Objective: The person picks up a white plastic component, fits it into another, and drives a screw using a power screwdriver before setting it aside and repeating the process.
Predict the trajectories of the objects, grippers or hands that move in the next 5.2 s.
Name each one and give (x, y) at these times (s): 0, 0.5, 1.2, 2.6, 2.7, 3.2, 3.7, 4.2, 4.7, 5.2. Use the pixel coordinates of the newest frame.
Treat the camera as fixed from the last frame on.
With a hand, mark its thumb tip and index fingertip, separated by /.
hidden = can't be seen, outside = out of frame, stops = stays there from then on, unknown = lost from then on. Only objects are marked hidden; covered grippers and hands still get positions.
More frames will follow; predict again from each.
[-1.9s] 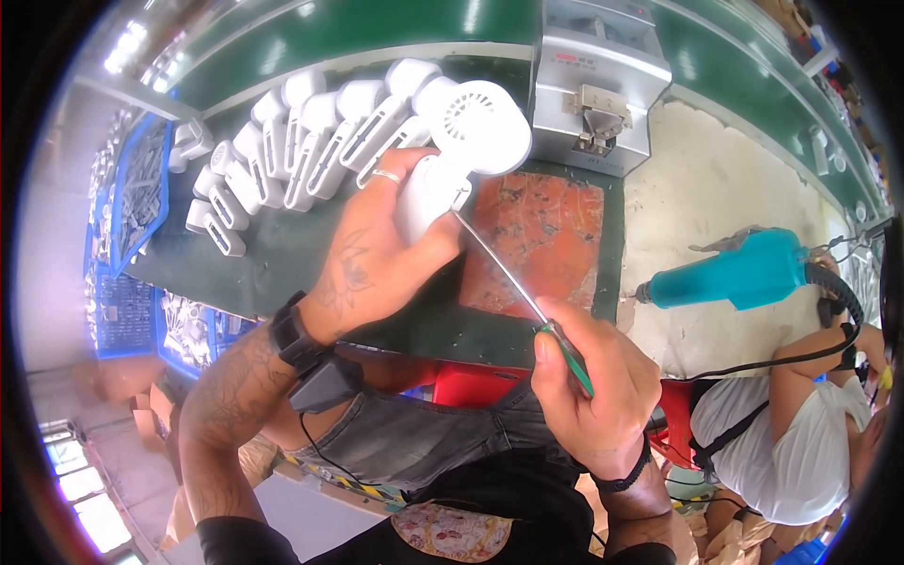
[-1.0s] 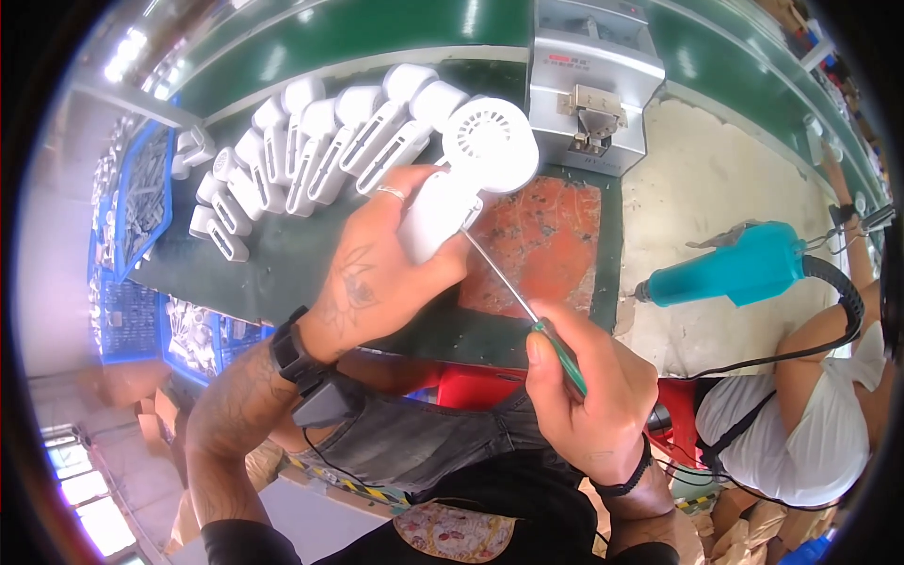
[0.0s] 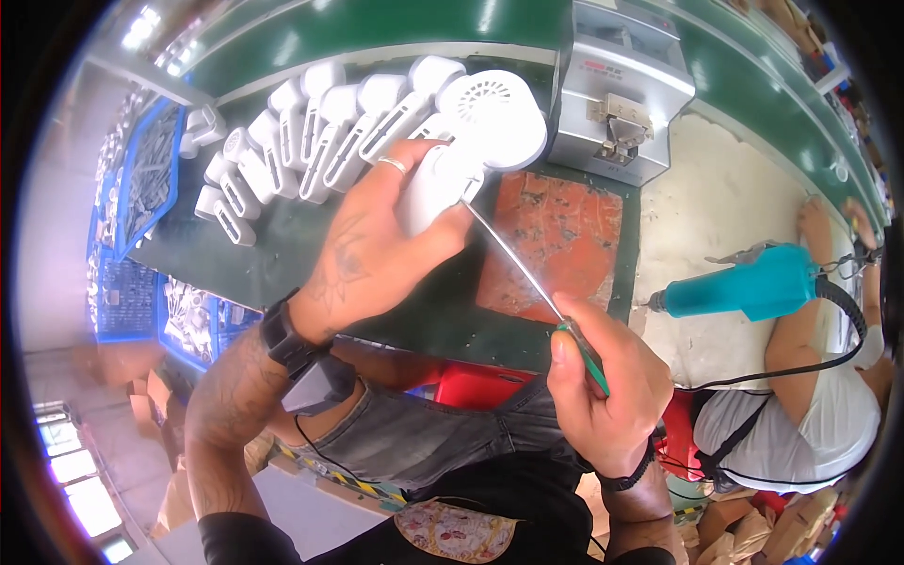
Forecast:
green-handled manual screwdriver: (551, 308) (553, 315) (547, 292) (545, 284) (542, 285) (618, 300) (614, 292) (588, 332) stops
teal power screwdriver: (746, 285) (746, 285) (746, 285) (746, 285) (746, 285) (746, 285) (746, 285) (746, 291) (786, 348) (774, 297)
white handheld fan: (469, 153) (472, 157) (473, 162) (475, 170) (479, 171) (469, 181) (478, 176) (509, 222) (623, 262) (624, 269)
left hand: (450, 214)/(432, 152) (463, 217)/(441, 156) (461, 218)/(444, 160) (454, 225)/(443, 169) (456, 225)/(446, 169) (462, 232)/(447, 177) (475, 225)/(470, 186) (498, 215)/(521, 245) (583, 282)/(609, 221) (601, 282)/(618, 240)
right hand: (555, 344)/(565, 307) (551, 344)/(576, 300) (563, 337)/(573, 295) (586, 332)/(578, 300) (580, 334)/(573, 301) (627, 355)/(635, 316) (609, 344)/(635, 298) (724, 312)/(753, 284) (811, 342)/(767, 276) (792, 319)/(727, 219)

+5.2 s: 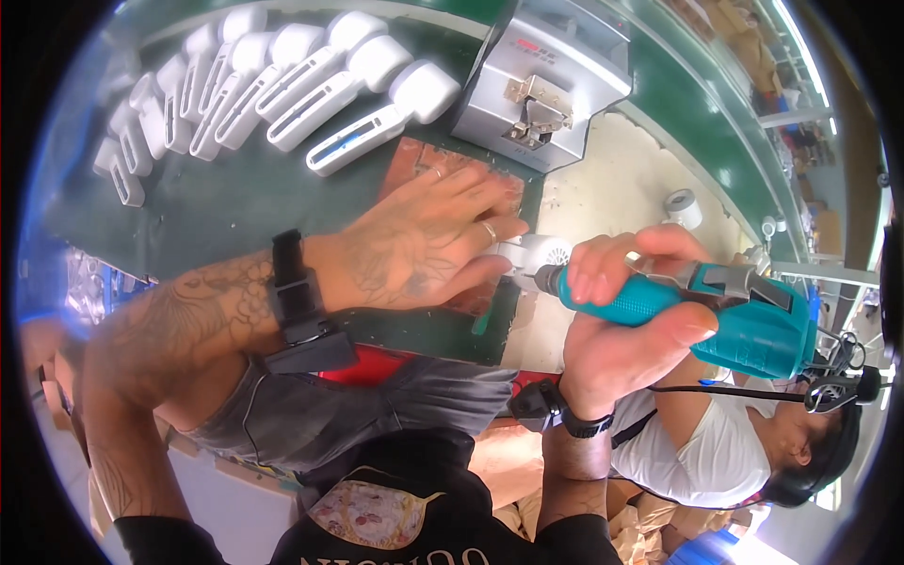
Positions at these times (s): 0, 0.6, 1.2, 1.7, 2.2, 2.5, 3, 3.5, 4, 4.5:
teal power screwdriver: (688, 311) (661, 272) (643, 437) (637, 347) (633, 300) (636, 298) (630, 243) (631, 254) (625, 271) (605, 278)
white handheld fan: (520, 257) (514, 252) (498, 298) (46, 202) (92, 207) (97, 194) (90, 204) (90, 204) (101, 177) (95, 186)
bunch of white handheld fans: (133, 141) (133, 141) (133, 141) (133, 141) (133, 141) (133, 141) (133, 141) (133, 141) (135, 110) (125, 122)
left hand: (493, 266)/(517, 225) (493, 269)/(516, 227) (480, 282)/(501, 251) (62, 196)/(66, 185) (110, 197)/(101, 207) (117, 172)/(113, 180) (136, 175)/(130, 181) (174, 106)/(138, 115) (180, 99)/(160, 112) (160, 118)/(133, 124)
right hand: (708, 339)/(643, 223) (662, 263)/(588, 232) (691, 457)/(647, 379) (655, 343)/(637, 285) (604, 291)/(608, 265) (594, 290)/(611, 261) (568, 275)/(606, 248) (559, 273)/(593, 252) (550, 284)/(585, 258) (530, 296)/(565, 259)

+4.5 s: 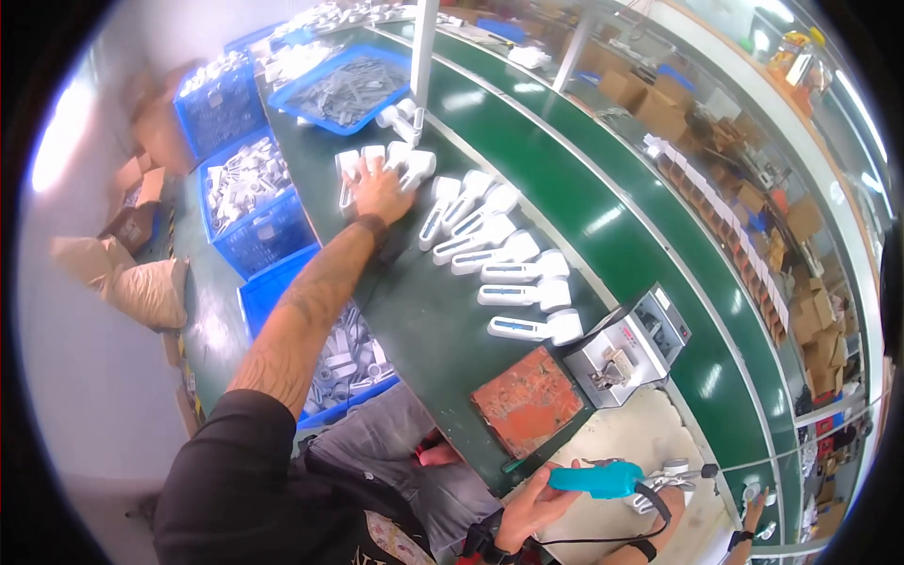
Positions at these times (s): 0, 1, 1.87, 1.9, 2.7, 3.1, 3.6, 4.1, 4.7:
teal power screwdriver: (597, 480) (611, 504) (594, 501) (594, 498) (597, 494) (606, 496) (605, 488) (597, 494) (613, 484)
white handheld fan: (347, 174) (256, 259) hidden hidden hidden hidden hidden hidden hidden
bunch of white handheld fans: (395, 167) (293, 233) hidden hidden hidden hidden hidden hidden hidden
bunch of five white handheld fans: (476, 225) (476, 225) (482, 221) (482, 219) (461, 216) (421, 234) (298, 317) hidden hidden
bunch of three white handheld fans: (528, 294) (528, 294) (528, 294) (528, 294) (528, 294) (528, 294) (528, 294) (543, 298) (364, 281)
left hand: (415, 194)/(396, 173) (296, 274)/(289, 255) (493, 267)/(481, 227) (491, 266)/(480, 227) (463, 260)/(451, 229) (421, 287)/(409, 251) (284, 312)/(276, 310) (522, 330)/(534, 288) (359, 321)/(343, 282)

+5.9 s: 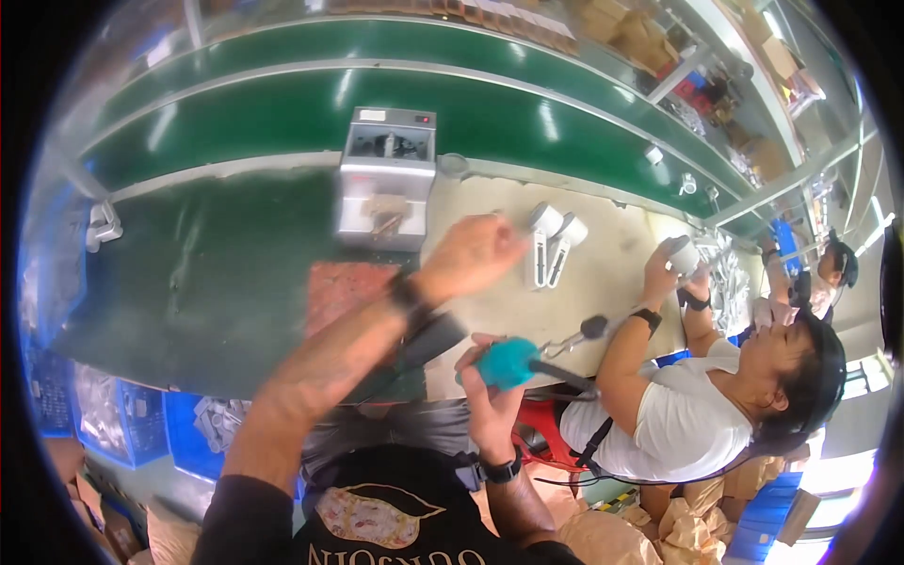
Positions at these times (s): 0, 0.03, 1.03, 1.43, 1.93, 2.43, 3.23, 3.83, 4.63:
teal power screwdriver: (506, 364) (505, 366) (510, 251) (436, 160) (450, 209) (440, 220) (437, 168) (457, 239) (519, 285)
white handheld fan: (541, 240) (541, 240) (420, 295) (392, 285) (394, 288) (388, 289) (392, 286) (392, 284) (398, 318)
left hand: (513, 249)/(497, 240) (526, 247)/(508, 237) (403, 310)/(401, 290) (394, 309)/(393, 272) (393, 308)/(392, 272) (392, 308)/(389, 275) (393, 305)/(390, 276) (389, 300)/(391, 274) (363, 342)/(367, 320)
right hand: (464, 367)/(480, 338) (465, 371)/(479, 345) (498, 252)/(463, 241) (407, 154)/(401, 160) (416, 205)/(413, 201) (402, 222)/(404, 229) (405, 163)/(397, 171) (419, 242)/(419, 235) (470, 286)/(447, 271)

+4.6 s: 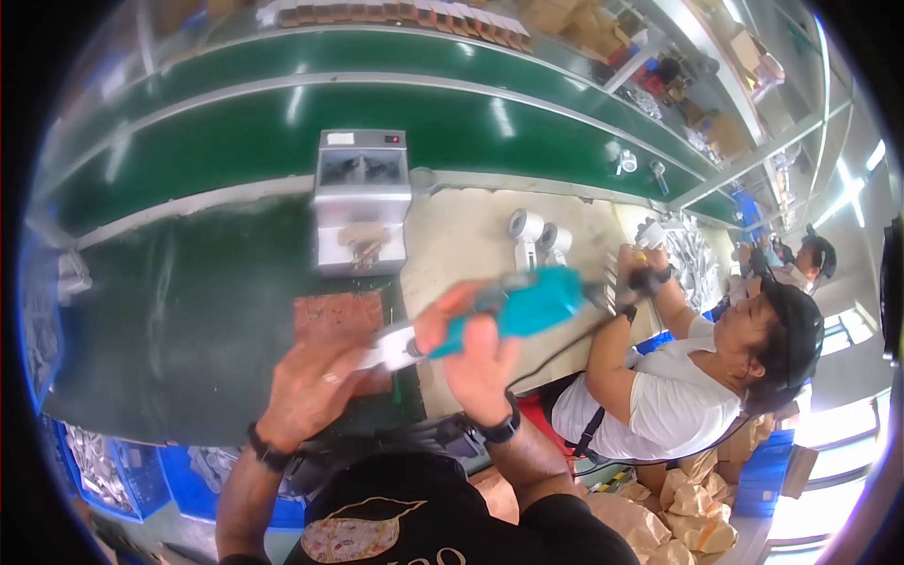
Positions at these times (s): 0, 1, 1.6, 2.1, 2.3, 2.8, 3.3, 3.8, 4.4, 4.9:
teal power screwdriver: (511, 311) (536, 377) (532, 319) (399, 191) (388, 198) (411, 250) (403, 252) (401, 201) (421, 275) (416, 287)
white handheld fan: (387, 349) (196, 318) stops
white handheld fan: (525, 237) (524, 240) (385, 336) (360, 325) stops
left hand: (354, 375)/(355, 354) (534, 257)/(513, 240) (382, 340)/(376, 324) (378, 340)/(372, 305) (376, 338)/(369, 304) (375, 338)/(367, 305) (374, 337)/(366, 303) (377, 339)/(371, 305) (365, 333)/(369, 304) (365, 332)/(364, 303)
right hand: (466, 319)/(435, 302) (517, 387)/(491, 363) (516, 328)/(471, 290) (375, 185)/(365, 194) (366, 198)/(358, 207) (387, 252)/(379, 247) (384, 252)/(378, 261) (373, 196)/(366, 201) (401, 282)/(392, 266) (389, 299)/(386, 292)

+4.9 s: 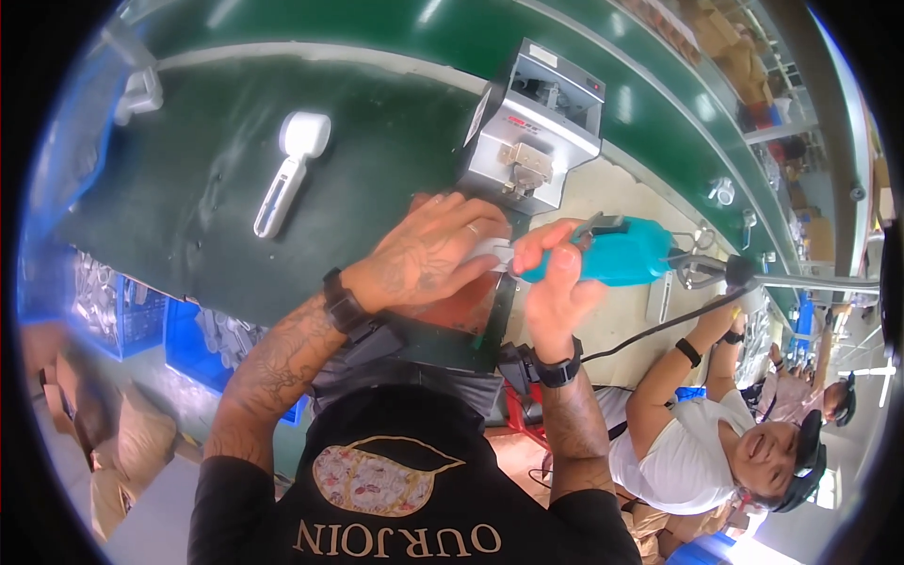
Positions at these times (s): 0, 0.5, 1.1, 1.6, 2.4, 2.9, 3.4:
teal power screwdriver: (603, 253) (648, 355) (592, 313) stops
white handheld fan: (494, 254) (395, 214) (337, 181) (321, 194) stops
left hand: (486, 263)/(497, 233) (375, 244)/(373, 215) (311, 248)/(301, 212) (297, 261)/(277, 236) (296, 265)/(286, 250) (294, 273)/(286, 260) (296, 263)/(289, 249)
right hand: (564, 249)/(546, 236) (641, 353)/(621, 299) (511, 402)/(526, 374) unknown

